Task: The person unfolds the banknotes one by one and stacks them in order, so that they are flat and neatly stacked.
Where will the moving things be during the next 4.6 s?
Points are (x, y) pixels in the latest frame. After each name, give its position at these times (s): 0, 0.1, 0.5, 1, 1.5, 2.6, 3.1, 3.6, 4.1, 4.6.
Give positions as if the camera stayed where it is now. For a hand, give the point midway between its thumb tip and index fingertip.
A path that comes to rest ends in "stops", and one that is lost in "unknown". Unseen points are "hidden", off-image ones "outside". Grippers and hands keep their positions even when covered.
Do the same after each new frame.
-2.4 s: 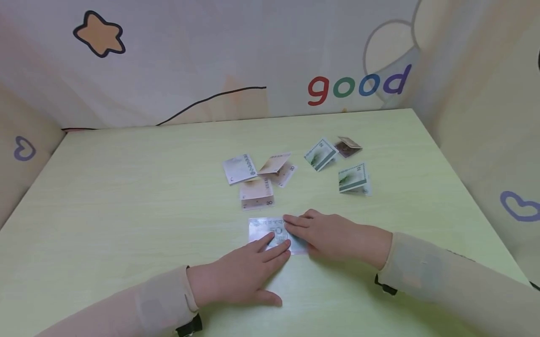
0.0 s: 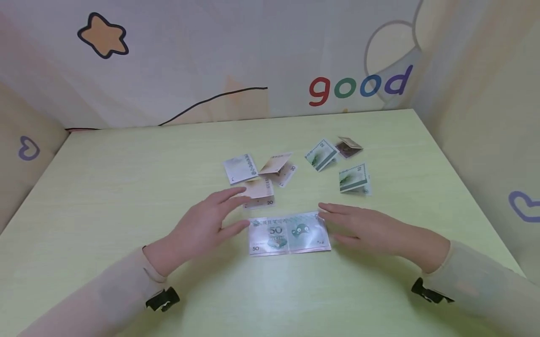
green 50 banknote: (240, 168) (240, 168) (240, 168) (240, 168) (242, 169) (237, 165) (224, 168) (211, 167) (201, 170) (216, 180)
left hand: (254, 210) (247, 201) (235, 183) (236, 175) (239, 174) (233, 164) (218, 154) (199, 151) (182, 155) (194, 163)

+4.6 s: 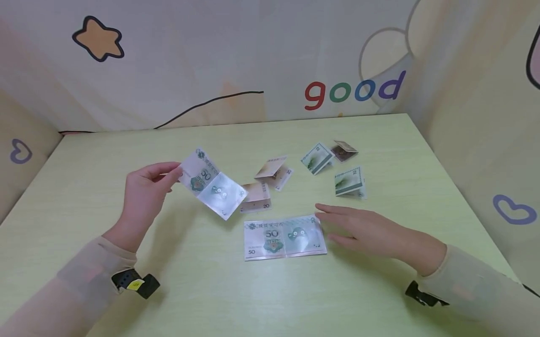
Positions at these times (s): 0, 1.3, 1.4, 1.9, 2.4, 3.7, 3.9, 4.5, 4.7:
green 50 banknote: (212, 183) (272, 213) (274, 212) (279, 214) (283, 216) (279, 222) (279, 225) (281, 231) (283, 231)
left hand: (190, 167) (242, 199) (245, 201) (251, 207) (254, 209) (261, 221) (267, 226) (280, 228) (284, 228)
right hand: (320, 223) (310, 207) (309, 207) (303, 215) (302, 219) (300, 221) stops

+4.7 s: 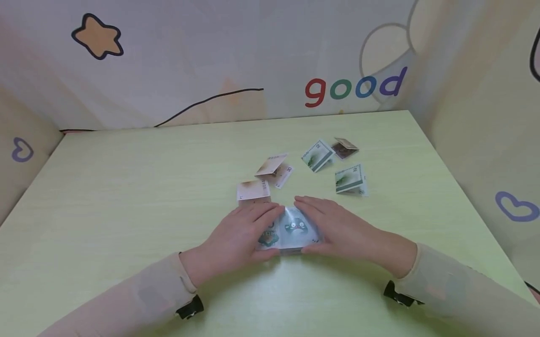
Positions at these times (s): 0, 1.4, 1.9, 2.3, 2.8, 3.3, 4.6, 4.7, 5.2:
left hand: (283, 226) (275, 233) (273, 238) (276, 256) (280, 259) (282, 261) (265, 263) stops
right hand: (299, 223) (301, 231) (307, 243) (308, 243) (305, 244) (292, 239) (290, 250) (290, 254) (306, 256)

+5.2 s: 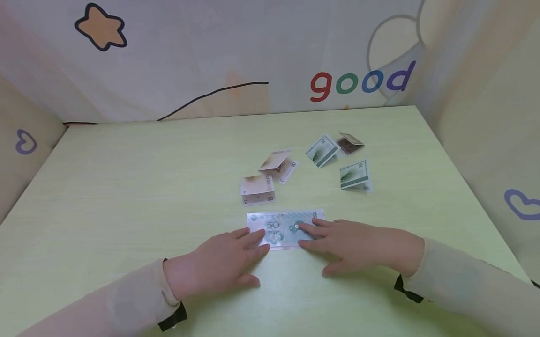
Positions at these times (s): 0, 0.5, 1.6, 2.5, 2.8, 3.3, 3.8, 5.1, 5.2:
pinkish-brown 20 banknote: (257, 189) (257, 189) (257, 189) (258, 188) (255, 186) (243, 185) (238, 180) (259, 192) (263, 196)
left hand: (268, 258) (269, 249) (250, 193) (250, 188) (245, 181) (232, 169) (224, 162) (236, 174) (238, 177)

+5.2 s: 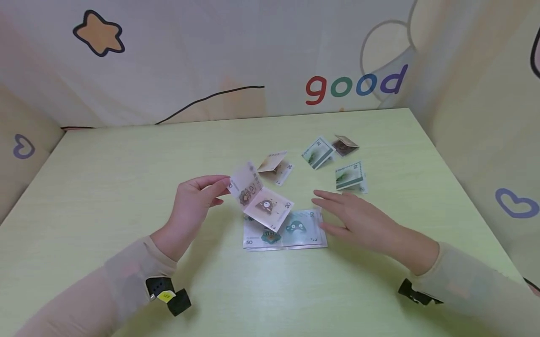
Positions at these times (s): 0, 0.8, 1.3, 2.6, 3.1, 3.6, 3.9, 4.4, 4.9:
pinkish-brown 20 banknote: (259, 198) (274, 199) (280, 201) (280, 215) (281, 221) (283, 222) (283, 223) (284, 227) (284, 229)
left hand: (235, 178) (247, 186) (253, 192) (266, 208) (270, 218) (272, 220) (272, 221) (273, 223) (277, 235)
right hand: (315, 211) (307, 208) (301, 209) (298, 216) (297, 219) (299, 219) (301, 228) (305, 234) (308, 238)

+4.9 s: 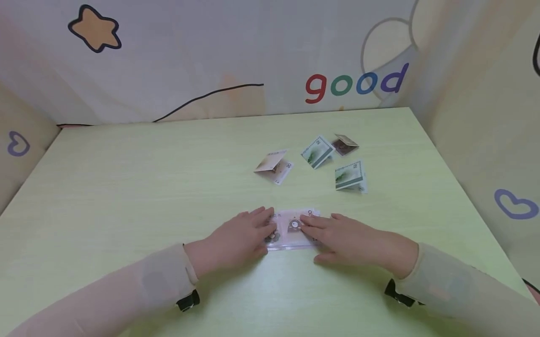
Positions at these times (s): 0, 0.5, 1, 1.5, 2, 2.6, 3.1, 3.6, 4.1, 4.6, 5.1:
pinkish-brown 20 banknote: (273, 166) (273, 166) (273, 166) (273, 166) (273, 166) (277, 166) (272, 168) (272, 167) (273, 175) (283, 178) (290, 184)
left hand: (276, 235) (283, 250) (281, 257) (279, 216) (271, 174) (279, 168) (267, 158) (259, 152) (258, 160) (262, 166) (267, 178)
right hand: (308, 238) (295, 236) (290, 236) (290, 236) (289, 237) (293, 231) (295, 227) (296, 216) (303, 198) (302, 196) (304, 193)

